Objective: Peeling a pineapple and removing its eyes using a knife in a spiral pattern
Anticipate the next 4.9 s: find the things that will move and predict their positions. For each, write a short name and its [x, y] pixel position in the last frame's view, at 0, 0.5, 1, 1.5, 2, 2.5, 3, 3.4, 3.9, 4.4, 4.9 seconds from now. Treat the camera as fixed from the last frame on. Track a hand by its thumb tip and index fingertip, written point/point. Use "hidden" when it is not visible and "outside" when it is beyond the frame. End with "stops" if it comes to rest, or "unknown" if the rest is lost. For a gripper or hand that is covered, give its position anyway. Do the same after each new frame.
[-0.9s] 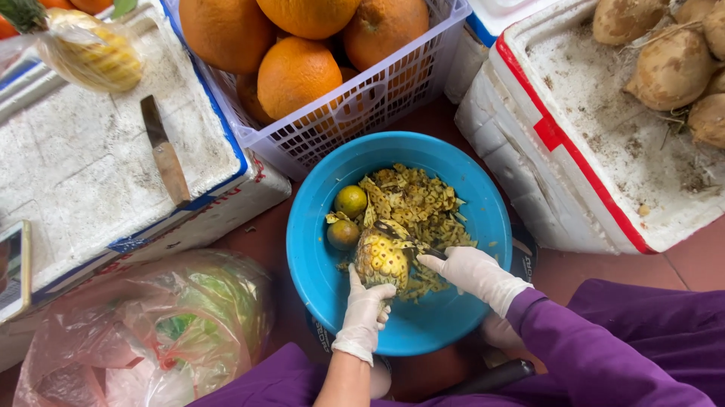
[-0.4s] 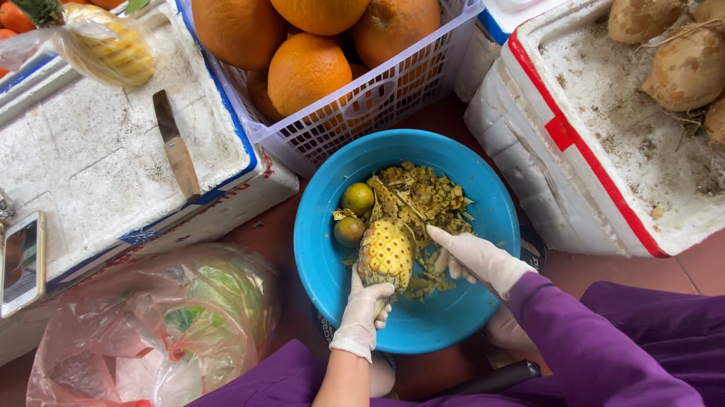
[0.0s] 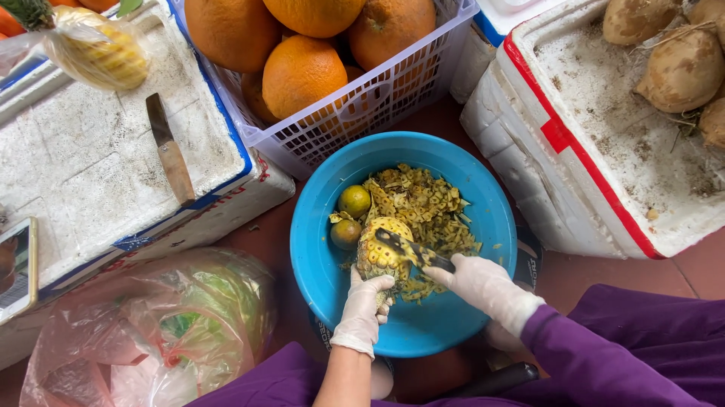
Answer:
black peeling knife: [412, 250] [420, 228] [428, 233] [416, 268] [417, 258] [411, 242] [411, 235] [406, 224] [423, 235] [419, 269] [420, 265]
left hand: [392, 281]/[360, 261] [390, 283]/[355, 262] [399, 285]/[348, 249] [391, 280]/[347, 255] [395, 282]/[352, 257] [393, 287]/[350, 260] [391, 298]/[348, 262] [389, 302]/[349, 264] [394, 287]/[376, 283] [389, 281]/[346, 250] [399, 278]/[362, 248]
right hand: [464, 284]/[425, 270] [424, 231]/[442, 278] [439, 252]/[467, 257] [432, 288]/[465, 280] [476, 303]/[455, 269] [467, 273]/[433, 255] [417, 243]/[451, 279] [414, 233]/[442, 272] [431, 243]/[448, 286] [438, 289]/[467, 278] [436, 282]/[470, 277]

